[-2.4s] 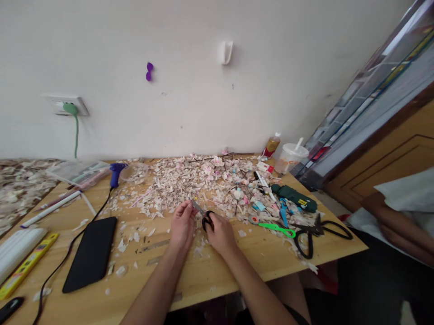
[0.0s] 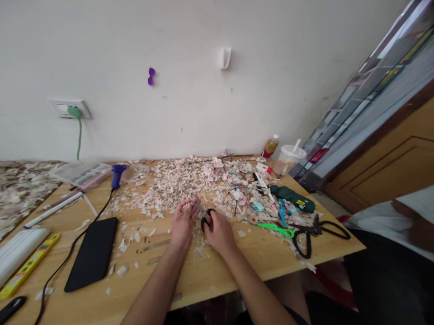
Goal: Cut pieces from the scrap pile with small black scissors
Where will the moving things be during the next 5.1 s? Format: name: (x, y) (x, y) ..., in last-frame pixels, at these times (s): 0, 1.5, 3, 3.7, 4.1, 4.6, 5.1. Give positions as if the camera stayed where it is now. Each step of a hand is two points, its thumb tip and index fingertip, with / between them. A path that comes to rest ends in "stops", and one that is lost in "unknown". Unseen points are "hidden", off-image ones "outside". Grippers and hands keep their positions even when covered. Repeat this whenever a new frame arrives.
small black scissors: (205, 216) (203, 216) hidden hidden hidden (213, 215) (214, 214)
small pale scrap piece: hidden hidden hidden (217, 188) (202, 201) stops
left hand: (191, 205)/(189, 204) (191, 206)/(189, 204) (216, 197)/(217, 197) (220, 191)/(216, 192) (204, 200)/(201, 196) (201, 200)/(200, 198) (204, 202)/(203, 199)
right hand: (206, 222)/(206, 218) (206, 223)/(206, 219) (272, 300)/(268, 290) (274, 288)/(259, 277) unknown

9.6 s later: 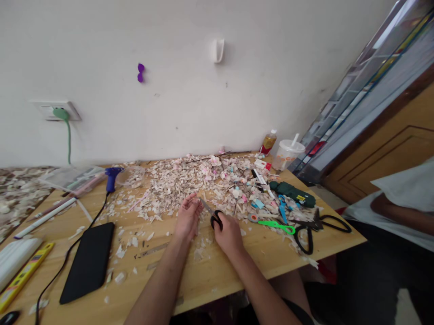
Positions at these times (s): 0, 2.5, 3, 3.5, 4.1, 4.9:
small black scissors: (213, 214) hidden hidden hidden (203, 212) (204, 210)
small pale scrap piece: hidden (212, 181) (197, 198) (193, 194) (193, 198) (194, 200)
left hand: (198, 200)/(195, 195) (213, 186)/(215, 183) (200, 200)/(196, 196) (193, 199)/(189, 193) (191, 199)/(189, 198) (193, 199)/(192, 199)

